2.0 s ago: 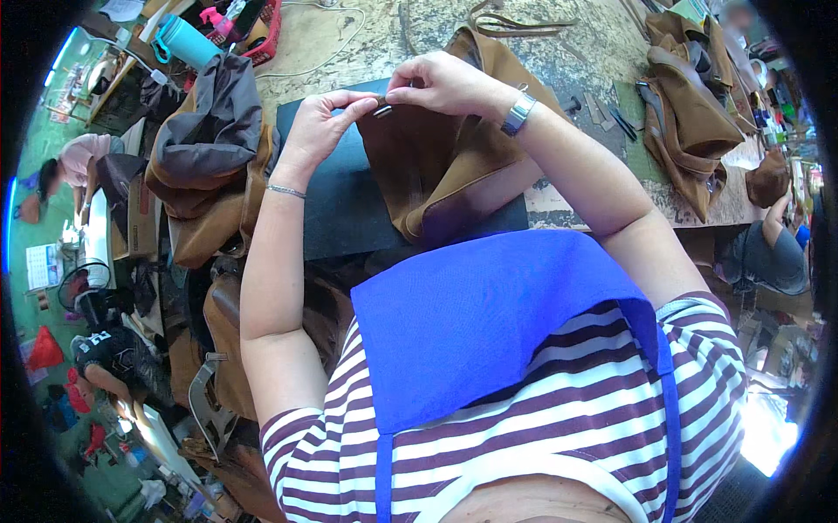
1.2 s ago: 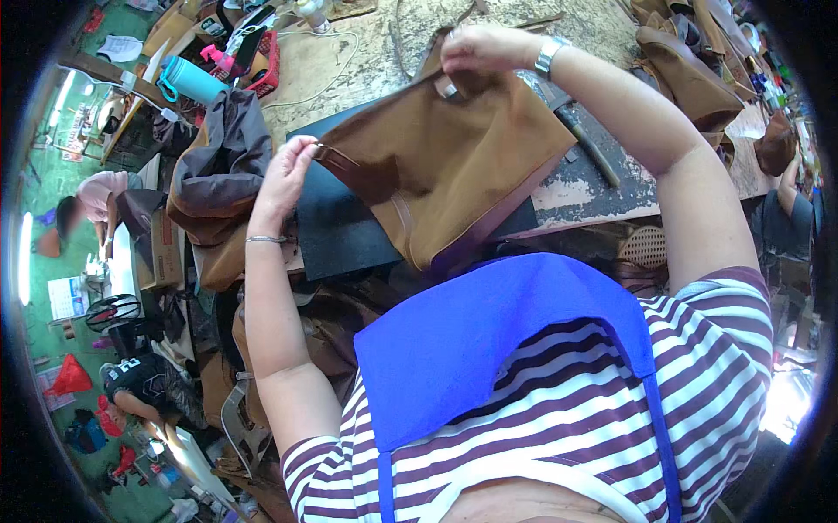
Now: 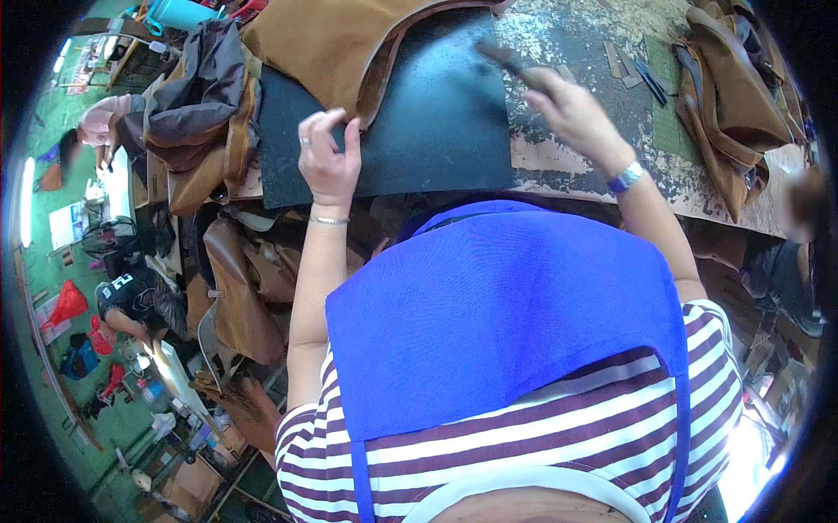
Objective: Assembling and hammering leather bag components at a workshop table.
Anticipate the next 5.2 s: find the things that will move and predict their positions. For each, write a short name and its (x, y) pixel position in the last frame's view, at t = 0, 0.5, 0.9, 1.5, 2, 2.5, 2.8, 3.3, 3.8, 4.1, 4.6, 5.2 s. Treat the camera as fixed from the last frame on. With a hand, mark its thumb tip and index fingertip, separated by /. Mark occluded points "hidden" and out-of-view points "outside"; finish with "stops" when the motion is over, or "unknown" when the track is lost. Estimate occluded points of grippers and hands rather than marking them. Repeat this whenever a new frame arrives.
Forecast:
brown leather bag: (343, 46) (333, 51) (338, 45) (339, 30) (354, 13) (354, 13) (354, 13) (354, 13) (354, 13) (354, 13) (354, 13) (361, 27)
hammer: (521, 72) (390, 110) (394, 85) (404, 57) (468, 79) (577, 92) (511, 95) (522, 121) (522, 121) (522, 121) (522, 121) (547, 93)
small brown leather strip: hidden (388, 146) (388, 146) (388, 146) (426, 117) hidden hidden hidden hidden hidden hidden hidden
teal thread snips: (651, 81) (651, 81) (651, 81) (651, 81) (651, 81) (651, 81) (651, 81) (651, 81) (651, 81) (651, 72) (619, 42) (529, 33)
small leather scraps: (621, 64) (621, 64) (621, 64) (621, 64) (621, 64) (621, 64) (621, 64) (634, 62) (636, 73) stops
left hand: (358, 118)/(344, 107) (338, 120)/(322, 99) (343, 119)/(327, 100) (349, 105)/(331, 88) (415, 140)/(420, 123) (494, 83)/(504, 62) (362, 124)/(348, 98) (364, 130)/(349, 103) (363, 132)/(349, 107) unknown
right hand: (527, 93)/(528, 74) (420, 127)/(421, 107) (423, 101)/(438, 91) (427, 71)/(445, 64) (480, 104)/(497, 95) (563, 115)/(561, 112) (523, 117)/(526, 95) (608, 60)/(601, 45) (534, 13)/(532, 7) (655, 67)/(659, 67) (621, 53)/(618, 44) (550, 120)/(559, 103)

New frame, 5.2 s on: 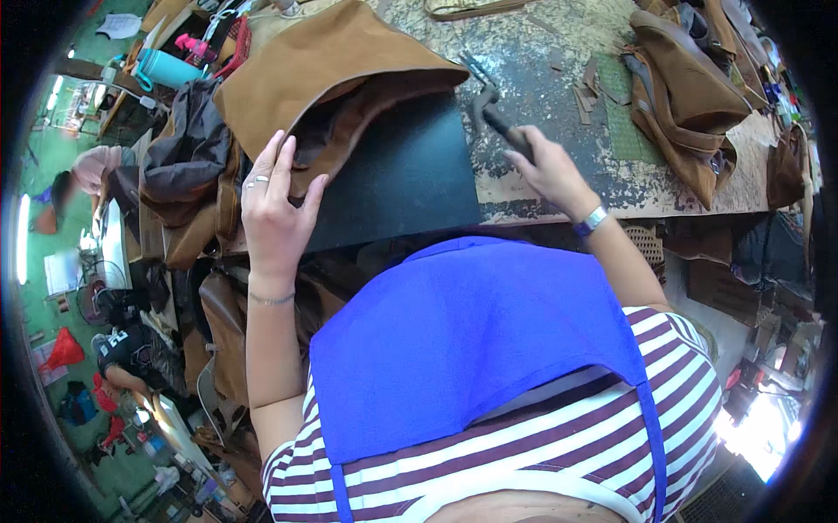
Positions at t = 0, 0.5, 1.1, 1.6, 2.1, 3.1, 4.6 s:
brown leather bag: (327, 89) (338, 129) (337, 122) (327, 140) (337, 119) (319, 140) (325, 135)
hammer: (504, 128) (422, 165) (409, 155) (454, 91) (483, 97) (432, 115) (455, 94)
left hand: (311, 173)/(291, 136) (356, 209)/(362, 175) (300, 179)/(301, 127) (319, 196)/(333, 142) (335, 156)/(341, 111) (345, 191)/(341, 143) (356, 239)/(350, 203)
right hand: (509, 153)/(517, 135) (450, 186)/(449, 167) (429, 173)/(440, 157) (465, 110)/(479, 106) (490, 115)/(501, 109) (446, 134)/(462, 127) (465, 114)/(480, 109)

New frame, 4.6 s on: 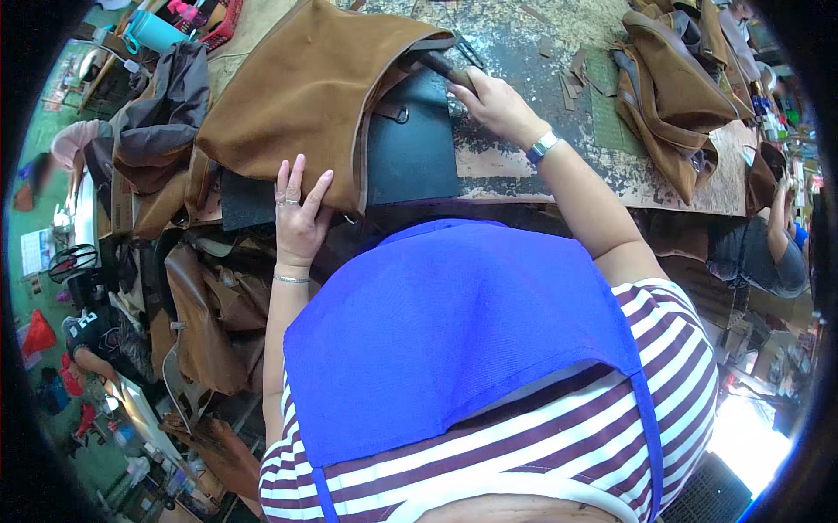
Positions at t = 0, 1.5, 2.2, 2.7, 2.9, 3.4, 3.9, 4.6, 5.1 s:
brown leather bag: (308, 98) (343, 77) (350, 64) (325, 102) (371, 91) (371, 96) (395, 110) (374, 96) (370, 92)
hammer: (443, 68) (463, 106) (470, 91) (404, 123) (449, 119) (410, 138) (374, 167) (438, 121) (437, 126)
left hand: (330, 206)/(327, 168) (366, 84)/(386, 44) (378, 72)/(394, 27) outside (426, 105)/(437, 22) (336, 35)/(352, 5) (392, 54)/(394, 22) (294, 170)/(292, 122) (289, 165)/(279, 124)
right hand: (451, 87)/(466, 85) (477, 130)/(489, 124) (472, 112)/(484, 108) (422, 149)/(441, 143) (442, 129)/(458, 122) (424, 157)/(437, 144) (402, 187)/(416, 174) (458, 140)/(472, 129) (459, 144)/(472, 134)

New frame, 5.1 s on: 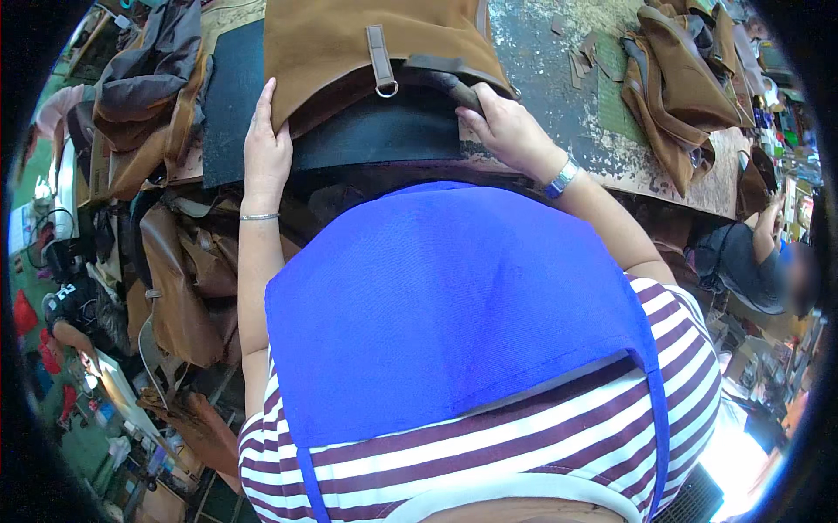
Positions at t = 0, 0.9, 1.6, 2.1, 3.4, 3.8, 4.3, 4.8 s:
brown leather bag: (373, 50) (351, 55) (315, 59) (390, 64) outside (307, 50) (307, 70) (264, 73)
hammer: (448, 86) (467, 94) (510, 53) (412, 127) (555, 114) stops
left hand: (279, 120)/(273, 77) (250, 123)/(274, 83) (172, 17)/outside outside unknown
right hand: (463, 109)/(477, 102) (486, 119)/(500, 114) (504, 92)/(509, 87) (433, 149)/(449, 136) (472, 85)/outside (355, 17)/outside (297, 38)/outside (266, 142)/(263, 131)

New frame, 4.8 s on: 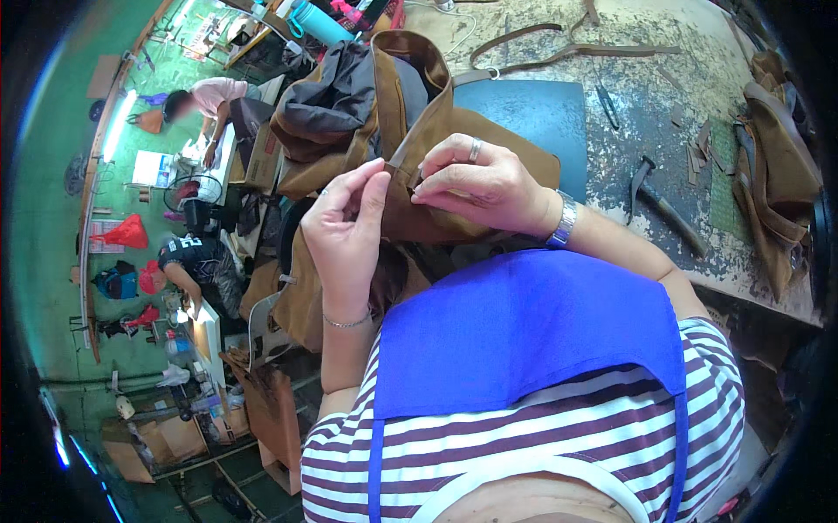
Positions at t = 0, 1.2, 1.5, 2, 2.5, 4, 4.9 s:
brown leather bag: (432, 150) (479, 142) (475, 143) (472, 138) (486, 148) (476, 166) (505, 142)
left hand: (383, 177)/(376, 162) (442, 178)/(440, 169) (443, 189)/(446, 184) (459, 196)/(451, 191) (442, 172)/(442, 162) (457, 176)/(444, 168) (425, 215)/(424, 197)
right hand: (428, 201)/(428, 194) (472, 179)/(467, 167) (468, 195)/(467, 185) (475, 192)/(476, 184) (479, 142)/(464, 145) (474, 161)/(468, 159) (605, 143)/(602, 128)

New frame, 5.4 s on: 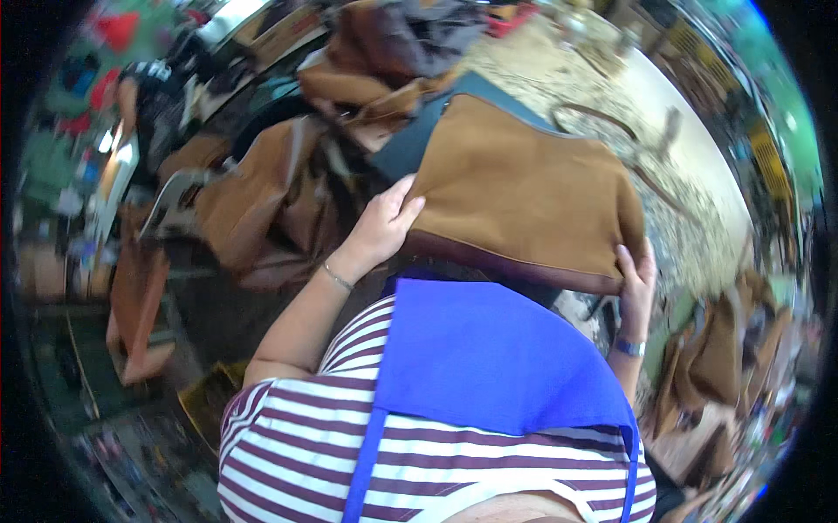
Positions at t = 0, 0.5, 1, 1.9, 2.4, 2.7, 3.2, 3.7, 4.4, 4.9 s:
brown leather bag: (524, 196) (239, 151) (258, 210) stops
brown leather bag with grey lining out: (393, 46) (393, 46) (393, 46) (511, 13) (505, 209) (500, 207) (502, 177) (516, 152) (542, 161) (563, 160)
left hand: (422, 200)/(426, 177) (124, 250)/(138, 236) (301, 236)/(272, 218) outside (395, 261)/(429, 199) (412, 234)/(423, 206) (381, 120)/(390, 101) (444, 209)/(436, 166) (479, 197)/(473, 174) (443, 151)/(428, 127)
right hand: (621, 245)/(630, 223) (447, 114)/(435, 49) (531, 229)/(537, 202) (557, 226)/(571, 205) (575, 258)/(591, 234) (590, 267)/(570, 225) (579, 232)/(605, 239) (569, 228)/(573, 213) (621, 222)/(632, 210) (652, 195)/(675, 180)

